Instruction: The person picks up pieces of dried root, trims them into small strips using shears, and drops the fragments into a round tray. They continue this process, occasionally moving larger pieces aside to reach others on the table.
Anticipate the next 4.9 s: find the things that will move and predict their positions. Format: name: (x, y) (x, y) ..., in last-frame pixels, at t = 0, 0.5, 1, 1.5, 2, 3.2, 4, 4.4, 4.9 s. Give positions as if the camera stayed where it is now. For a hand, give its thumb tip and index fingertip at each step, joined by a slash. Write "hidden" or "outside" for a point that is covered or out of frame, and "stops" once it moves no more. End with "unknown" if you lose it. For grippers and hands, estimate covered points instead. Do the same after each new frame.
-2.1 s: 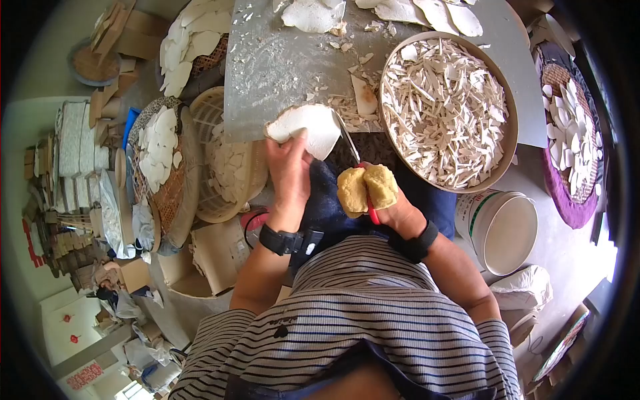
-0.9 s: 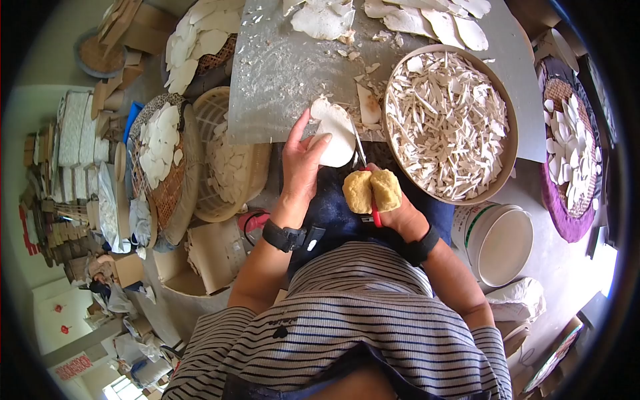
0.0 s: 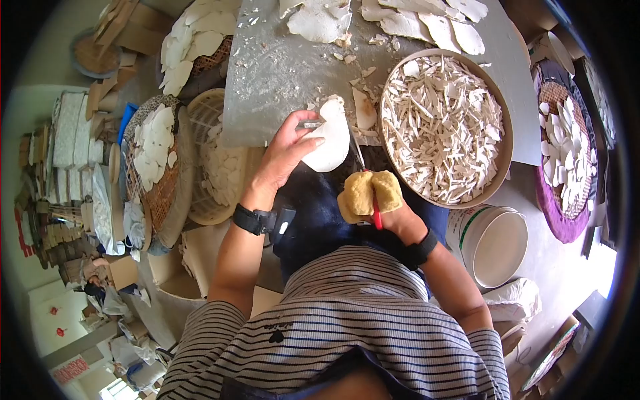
red shears with yellow padded handles: (367, 180) (362, 167) (362, 169) (361, 181) (341, 210) (361, 180) (365, 179) (365, 179) (358, 188)
oval white root slice: (328, 137) (318, 115) (317, 114) (318, 138) (262, 181) hidden hidden hidden hidden
small rounded root piece: hidden (355, 113) (352, 123) (352, 123) (352, 123) (328, 124) (336, 139) (334, 134) (318, 127)
left hand: (321, 141)/(319, 112) (316, 116)/(298, 94) (316, 114)/(307, 93) (312, 136)/(308, 112) (253, 177)/(255, 152) (327, 133)/(313, 116) (334, 145)/(332, 129) (331, 138)/(324, 124) (317, 130)/(307, 120)
right hand: (349, 203)/(347, 192) (349, 190)/(345, 170) (348, 191)/(347, 174) (369, 185)/(352, 173) (334, 226)/(332, 216) (348, 199)/(344, 186) (352, 199)/(345, 182) (356, 199)/(351, 185) (345, 211)/(342, 189)

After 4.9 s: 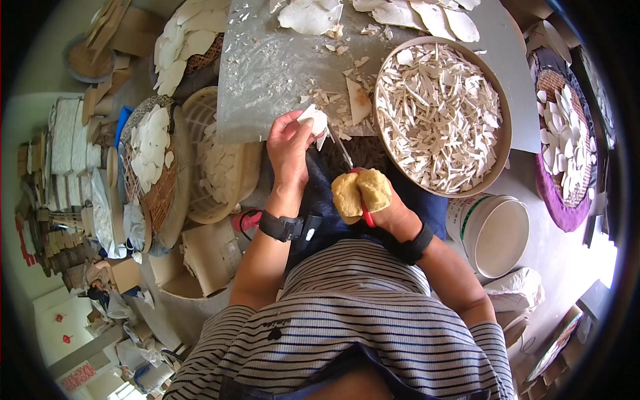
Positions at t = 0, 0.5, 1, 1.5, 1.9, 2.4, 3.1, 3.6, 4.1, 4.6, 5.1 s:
red shears with yellow padded handles: (355, 179) (362, 178) (355, 174) (353, 181) (338, 204) (374, 179) (363, 173) (358, 175) (357, 180) (352, 199) (392, 203)
small rounded root piece: (313, 120) (328, 131) (325, 135) (321, 135) hidden hidden hidden hidden hidden hidden hidden
brown-stained triangular root piece: (358, 101) (358, 101) (358, 101) (358, 101) (358, 101) (337, 86) (348, 109) (348, 109) (348, 109) (348, 109) (346, 137)
small white root tip: hidden hidden hidden hidden hidden hidden (334, 126) (328, 125) (325, 135) hidden hidden
left hand: (310, 122)/(300, 112) (323, 127)/(318, 117) (321, 135)/(322, 120) (315, 135)/(312, 123) (238, 117)/(236, 106) (337, 101)/(332, 100) (333, 126)/(331, 121) (321, 124)/(319, 118) (320, 134)/(319, 131) (302, 78)/(300, 62) (353, 119)/(361, 112)
right hand: (342, 203)/(338, 181) (346, 196)/(348, 186) (342, 197)/(336, 181) (340, 200)/(334, 185) (331, 219)/(334, 211) (369, 186)/(363, 175) (349, 191)/(346, 176) (345, 201)/(341, 179) (346, 203)/(344, 189) (351, 220)/(351, 203) (388, 203)/(386, 204)

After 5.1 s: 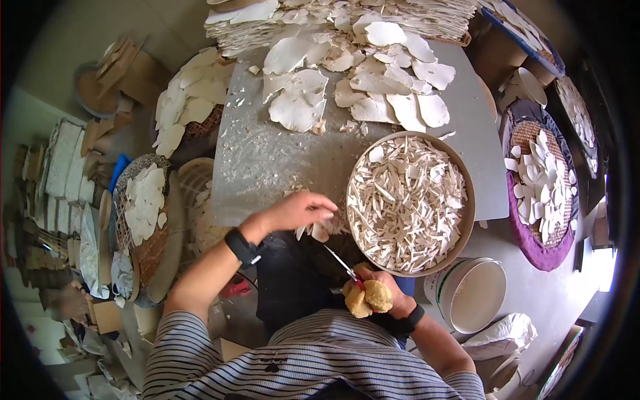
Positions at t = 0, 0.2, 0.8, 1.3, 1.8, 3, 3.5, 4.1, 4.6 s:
red shears with yellow padded handles: (360, 284) (359, 285) (358, 285) (333, 267) (361, 274) (346, 273) (350, 263) (346, 259) (354, 260)
small angular root piece: hidden hidden (305, 119) (300, 224) (341, 225) hidden hidden hidden hidden
large white root slice: (298, 102) (298, 102) (298, 102) (298, 102) (298, 102) (298, 96) (279, 183) (296, 201) (307, 250)
left hand: (326, 218)/(334, 211) (311, 127)/(315, 121) (302, 125)/(306, 123) (296, 231)/(296, 215) (338, 226)/(340, 214) (270, 112)/(273, 105) (235, 163)/(241, 156) (262, 254)/(267, 242) (256, 256)/(252, 230)
right hand: (356, 285)/(354, 285) (356, 282)/(350, 279) (356, 284)/(352, 278) (322, 285)/(321, 264) (365, 269)/(351, 272) (343, 287)/(342, 277) (353, 273)/(343, 258) (324, 282)/(321, 263) (324, 272)/(327, 254)

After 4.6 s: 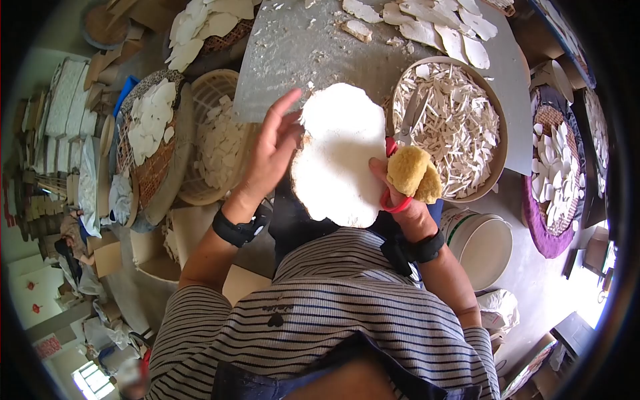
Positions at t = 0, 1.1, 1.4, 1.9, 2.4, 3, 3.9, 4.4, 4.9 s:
red shears with yellow padded handles: (404, 160) (380, 179) (364, 171) (362, 177) (370, 168) (366, 161) (358, 160) (363, 159) (366, 164)
large white root slice: (340, 155) (319, 78) (348, 89) (356, 100) (361, 76) (362, 94) (361, 99) (374, 99) (374, 99)
palm-sized white root piece: hidden hidden hidden hidden hidden (330, 102) (323, 108) (319, 114) (325, 133)
left hand: (303, 129)/(302, 99) (293, 102)/(273, 77) (317, 108)/(304, 88) (324, 114)/(313, 93) (321, 93)/(321, 78) (324, 106)/(332, 104) (327, 115)/(308, 93) (320, 125)/(305, 97) (316, 141)/(299, 114)
right hand: (370, 168)/(373, 151) (384, 170)/(374, 172) (356, 183)/(350, 169) (349, 194)/(347, 175) (357, 193)/(356, 168) (354, 181)/(348, 165) (343, 181)/(339, 167) (346, 185)/(341, 171) (348, 182)/(343, 171)

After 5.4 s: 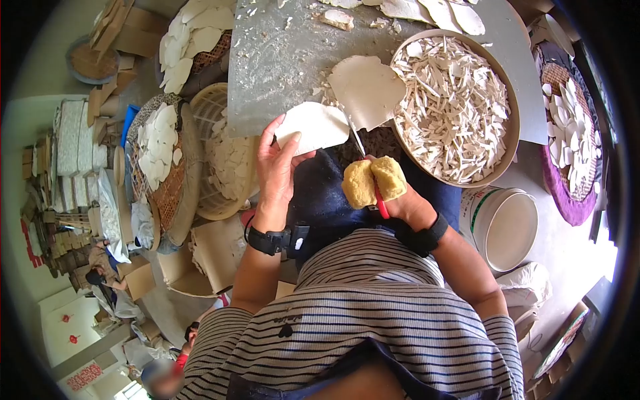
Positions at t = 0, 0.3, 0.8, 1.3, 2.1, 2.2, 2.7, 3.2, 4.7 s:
red shears with yellow padded handles: (369, 167) (360, 171) (360, 167) (365, 169) (367, 169) (368, 171) (372, 173) (376, 172) (392, 215)
palm-sized white root piece: (313, 127) (301, 121) (313, 127) (318, 132) (325, 139) (326, 138) (330, 143) (329, 151) hidden
left hand: (296, 136)/(280, 117) (302, 128)/(274, 111) (315, 134)/(292, 112) (318, 135)/(299, 111) (320, 144)/(308, 117) (321, 143)/(310, 117) (324, 147)/(315, 118) (324, 150)/(328, 132) (564, 169)/(585, 121)
right hand: (357, 196)/(348, 174) (349, 201)/(348, 183) (347, 198)/(346, 178) (352, 195)/(350, 179) (356, 194)/(353, 179) (356, 196)/(351, 180) (361, 199)/(355, 180) (367, 195)/(361, 180) (375, 212)/(371, 194)

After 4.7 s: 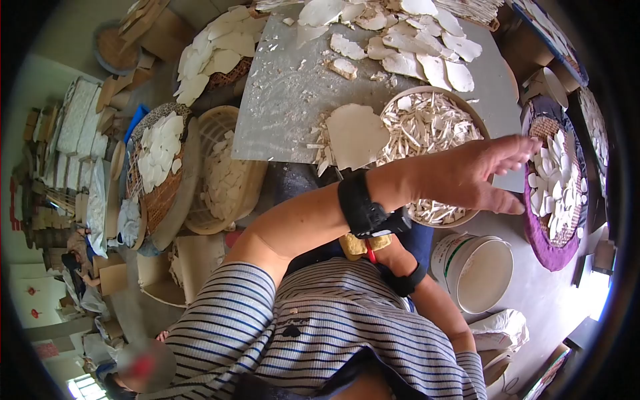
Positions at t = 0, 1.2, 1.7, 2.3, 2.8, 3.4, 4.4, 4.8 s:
red shears with yellow padded handles: (364, 244) (352, 224) (352, 226) (346, 228) (349, 226) (353, 225) hidden hidden
large white root slice: (356, 135) (291, 116) (283, 138) (187, 242) hidden hidden hidden hidden
straight-edged root slice: (310, 34) (310, 34) (310, 34) hidden hidden (316, 29) (334, 75) (334, 75)
tiny square root chip: (288, 21) (288, 21) (288, 21) (288, 21) (288, 21) (288, 21) (288, 21) (297, 33)
left hand: (509, 195)/(533, 155) (273, 126)/(275, 115) (270, 153)/(263, 135) (183, 250)/(181, 247) (188, 172)/(191, 164) (312, 44)/(308, 24) (294, 30)/(295, 31) (296, 29)/(295, 17)
right hand: (350, 240)/(347, 224) (342, 250)/(343, 234) (342, 246)/(342, 235) (346, 240)/(347, 238) (350, 233)/(341, 232) (351, 239)/(347, 229) unknown

